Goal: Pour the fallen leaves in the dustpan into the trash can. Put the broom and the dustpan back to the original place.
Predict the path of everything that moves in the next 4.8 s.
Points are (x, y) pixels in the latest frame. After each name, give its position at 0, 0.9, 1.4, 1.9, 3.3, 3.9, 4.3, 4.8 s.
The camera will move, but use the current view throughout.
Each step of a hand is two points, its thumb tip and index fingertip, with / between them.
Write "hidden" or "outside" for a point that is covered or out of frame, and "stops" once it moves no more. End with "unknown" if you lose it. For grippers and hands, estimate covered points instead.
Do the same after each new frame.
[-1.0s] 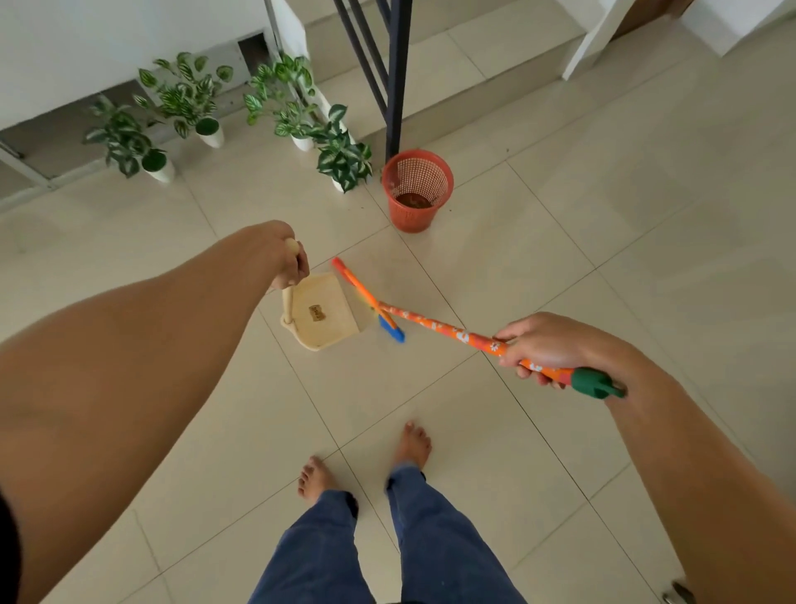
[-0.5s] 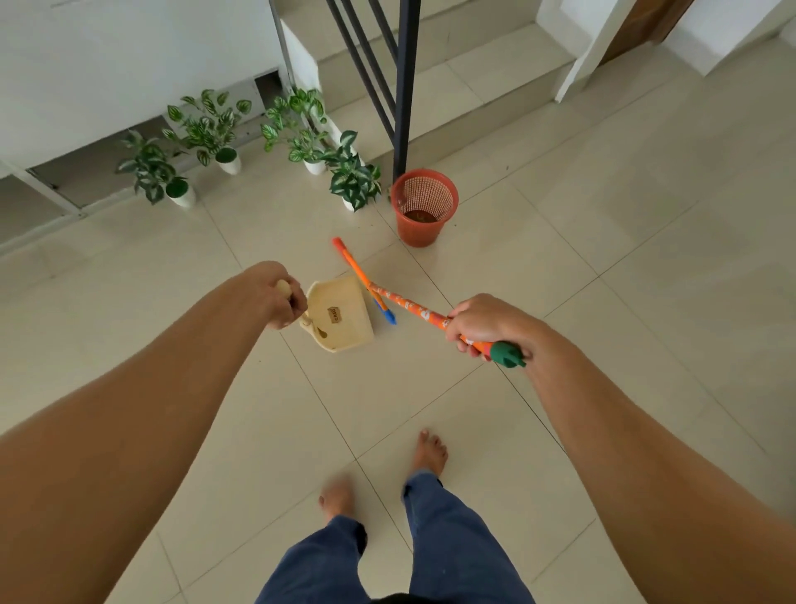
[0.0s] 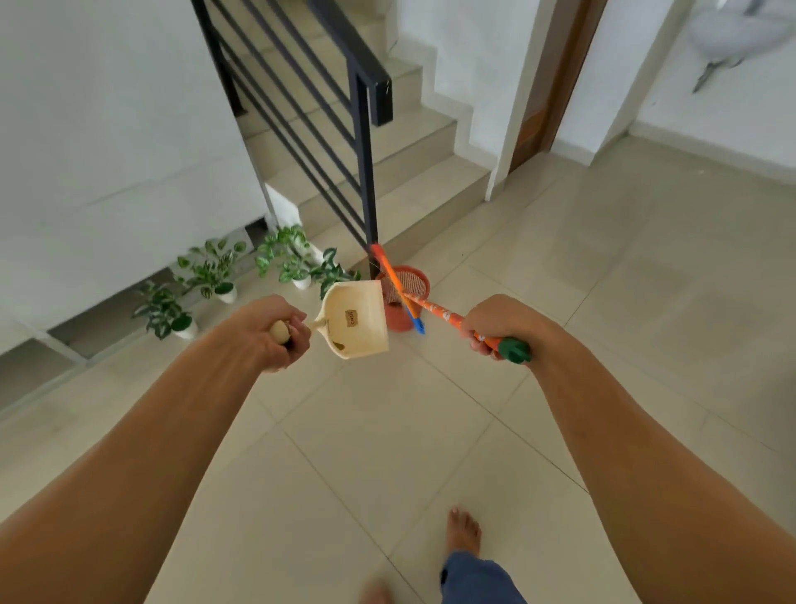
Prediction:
orange broom with multicolored bristles: (429, 306) (487, 237) (487, 219) (417, 261) outside outside outside outside
cream long-handled dustpan: (351, 318) (439, 201) (426, 200) (364, 235) outside outside outside outside
brown dry leaves: (338, 345) (429, 224) hidden hidden hidden hidden hidden hidden
left hand: (316, 319)/(313, 318) (411, 258)/(412, 252) (399, 249)/(399, 251) (320, 274)/(325, 275) outside outside outside outside
right hand: (473, 337)/(469, 343) (500, 248)/(496, 244) (509, 226)/(498, 226) (443, 265)/(435, 258) outside outside outside outside

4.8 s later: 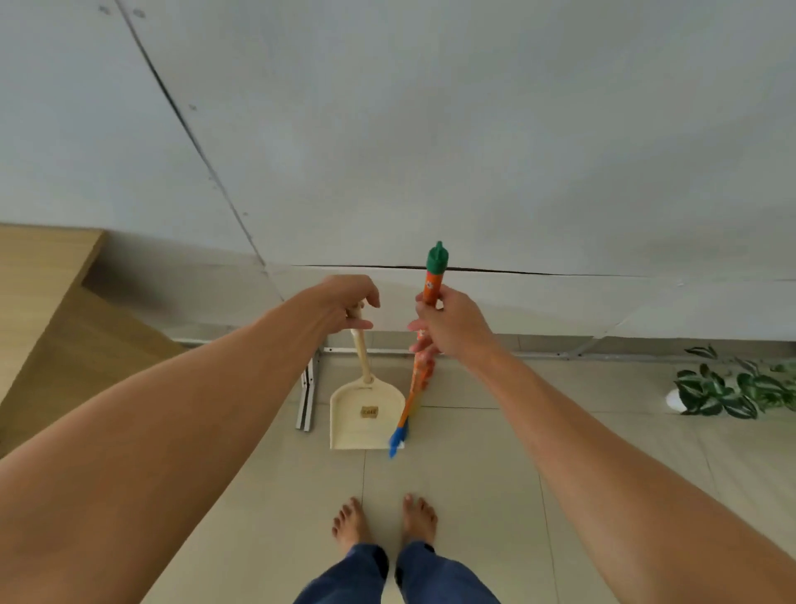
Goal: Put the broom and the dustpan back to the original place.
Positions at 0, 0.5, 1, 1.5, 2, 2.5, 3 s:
orange broom with multicolored bristles: (422, 355) (423, 331) (404, 314) (400, 294) stops
cream long-handled dustpan: (368, 411) (388, 381) (385, 352) (383, 342) stops
left hand: (374, 309)/(367, 303) (373, 286)/(370, 290) (386, 253)/(376, 260) (384, 235)/(380, 230) (381, 230)/(382, 220) (384, 230)/(382, 225) (385, 250)/(376, 240)
right hand: (422, 301)/(417, 301) (415, 264)/(423, 274) (391, 243)/(402, 253) (391, 226)/(400, 237) (391, 221)/(398, 229) (398, 222)/(404, 228) (396, 240)/(407, 230)

